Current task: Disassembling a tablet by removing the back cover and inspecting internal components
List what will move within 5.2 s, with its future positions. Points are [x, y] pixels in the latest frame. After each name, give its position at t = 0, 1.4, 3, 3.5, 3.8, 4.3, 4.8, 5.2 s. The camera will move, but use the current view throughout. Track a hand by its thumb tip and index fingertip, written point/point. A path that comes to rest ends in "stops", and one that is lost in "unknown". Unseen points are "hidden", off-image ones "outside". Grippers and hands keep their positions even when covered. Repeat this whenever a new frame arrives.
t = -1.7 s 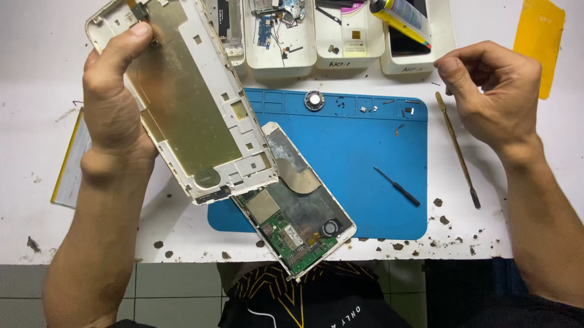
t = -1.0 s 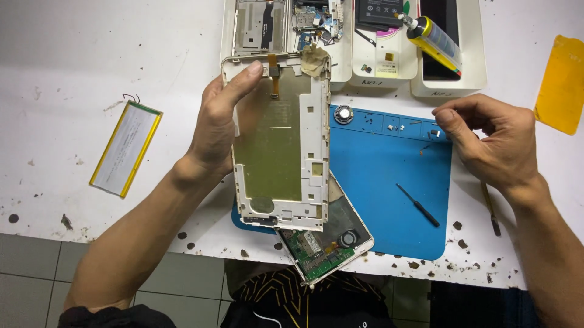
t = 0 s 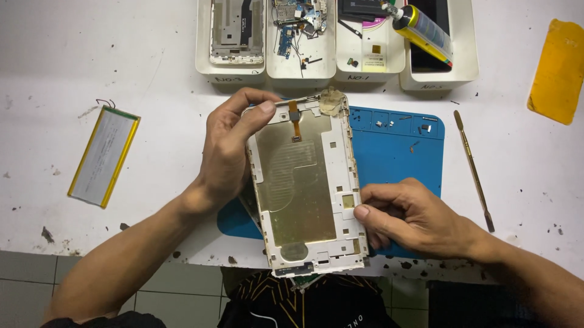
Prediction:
gold tablet back cover: [305, 185] [307, 208] hidden [345, 179] [297, 220] [276, 210] [254, 204] [249, 198]
small orange flex cable: [295, 119] [283, 148] [252, 127] stops
left hand: [269, 106]/[281, 109] [291, 156]/[290, 143] [251, 136]/[251, 119] [260, 116]/[312, 98] [285, 159]/[297, 129] [230, 137]/[243, 92] [237, 201]/[215, 158] [232, 200]/[212, 160]
right hand: [355, 213]/[365, 232] [356, 240]/[372, 245] unknown

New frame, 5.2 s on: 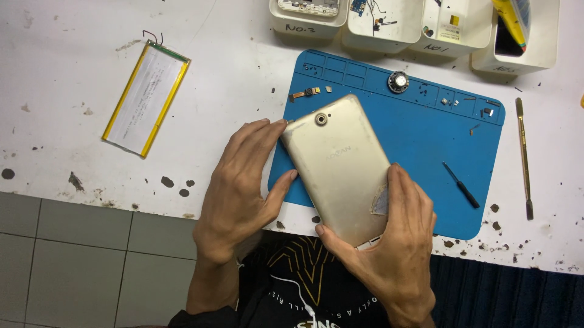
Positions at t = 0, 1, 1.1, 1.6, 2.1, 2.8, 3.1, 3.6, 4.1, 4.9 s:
gold tablet back cover: [339, 169] [339, 170] [339, 171] [364, 174] [421, 192] [421, 192] [416, 184] [402, 174] [403, 169] [386, 168]
small orange flex cable: [306, 93] [306, 93] [306, 93] [306, 93] [364, 100] [475, 112] [498, 100] [475, 105] [463, 114] [468, 103]
left hand: [294, 169]/[283, 123] [292, 169]/[284, 136] [293, 171]/[283, 130] [283, 136]/[297, 103] [333, 98]/[339, 93] [499, 139]/[522, 85] [350, 222]/[410, 139] [347, 212]/[383, 139] [347, 211]/[386, 136] [295, 220]/[332, 101]
right hand: [320, 231]/[394, 166] [324, 231]/[391, 167] [326, 231]/[394, 167] [376, 237]/[411, 142] [487, 204]/[514, 169] [489, 125]/[503, 115] [513, 106]/[519, 101] [494, 113]/[499, 102] [478, 124]/[480, 104] [401, 240]/[422, 136]

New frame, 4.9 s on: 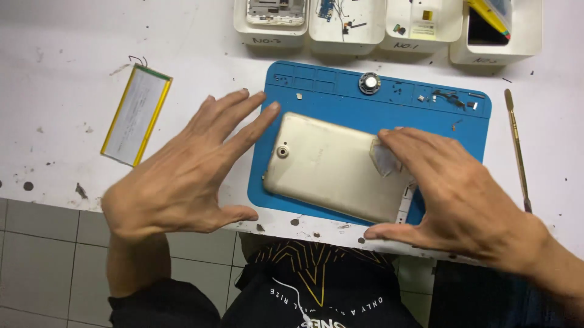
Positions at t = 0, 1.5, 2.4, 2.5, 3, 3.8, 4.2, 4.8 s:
gold tablet back cover: [339, 169] [318, 164] [308, 189] [307, 194] [323, 206] [342, 207] [342, 202] [349, 212]
left hand: [263, 222]/[280, 107] [274, 200]/[285, 119] [266, 156]/[275, 125] [265, 152]/[278, 139] [268, 161]/[279, 149] [292, 186]/[307, 162] [289, 175]/[308, 147] [296, 179]/[296, 155]
right hand: [373, 241]/[385, 136] [368, 232]/[376, 137] [372, 244]/[373, 149] [373, 246]/[371, 153] [405, 175]/[404, 162] [424, 213]/[429, 187] [410, 209]/[417, 186] [399, 225]/[403, 194]

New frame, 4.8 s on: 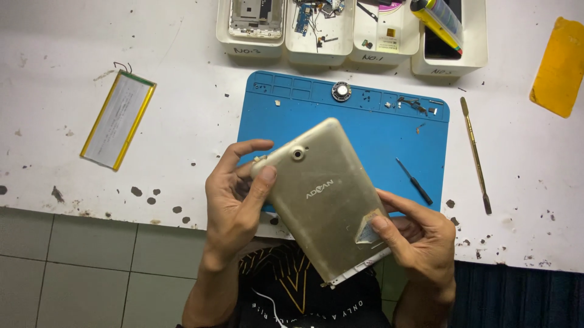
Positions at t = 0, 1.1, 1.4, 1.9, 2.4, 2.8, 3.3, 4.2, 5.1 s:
gold tablet back cover: [324, 200] [313, 199] [313, 198] [312, 192] [317, 185] [321, 182] [323, 192] [330, 191] [330, 188]
left hand: [276, 172]/[276, 152] [286, 164]/[268, 122] [291, 159]/[272, 118] [294, 154]/[276, 121] [290, 160]/[258, 106] [281, 172]/[270, 131] [288, 170]/[289, 138] outside [321, 46]/[321, 27]
right hand: [373, 218]/[376, 189] [330, 281]/[360, 203] [325, 280]/[355, 201] [322, 275]/[353, 196] [329, 272]/[357, 190] [334, 270]/[367, 191] [333, 269]/[364, 188] [350, 256]/[371, 195] [355, 255]/[371, 197]

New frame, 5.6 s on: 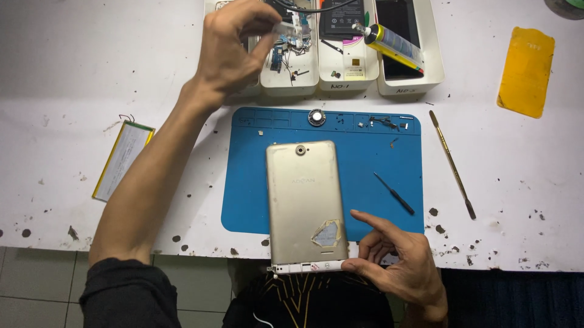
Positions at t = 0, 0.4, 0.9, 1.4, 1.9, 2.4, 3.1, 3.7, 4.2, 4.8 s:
gold tablet back cover: [307, 206] [302, 207] [297, 213] [297, 213] [303, 211] [307, 242] [297, 263] [297, 204] [298, 203] [302, 207]
right hand: [344, 265]/[354, 211] [343, 264]/[355, 215] [350, 253]/[357, 218] [352, 242]/[365, 209] [337, 278]/[354, 233] [346, 299]/[360, 266] [336, 302]/[320, 300] [326, 237]/[318, 215] [323, 235]/[316, 224] [326, 236]/[317, 226]

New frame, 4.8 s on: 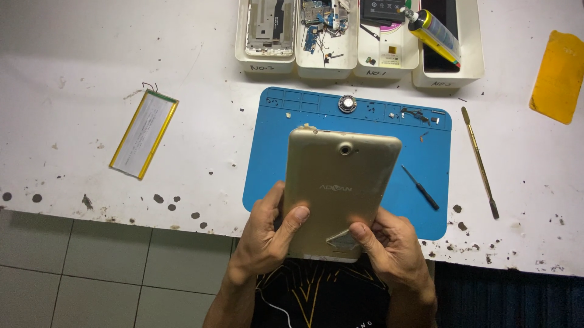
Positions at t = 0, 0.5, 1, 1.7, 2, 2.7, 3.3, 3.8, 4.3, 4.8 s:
gold tablet back cover: [336, 194] [334, 198] [330, 204] [339, 210] [339, 212] [347, 233] [366, 246] [374, 264] [381, 251] [403, 230]
left hand: [304, 209]/[302, 212] [302, 210]/[304, 210] [299, 204]/[315, 183] [307, 208]/[323, 195] [306, 209]/[322, 196] [316, 230]/[313, 236] [335, 229]/[343, 216] [335, 251]/[345, 235] [342, 236]/[356, 221] [354, 251]/[364, 235]
right hand: [354, 226]/[342, 216] [359, 228]/[342, 209] [363, 218]/[345, 199] [377, 200]/[359, 183] [379, 200]/[361, 187] [421, 194]/[385, 192] [409, 243]/[382, 222] [411, 259]/[380, 237] [433, 237]/[397, 226] [492, 238]/[481, 182]

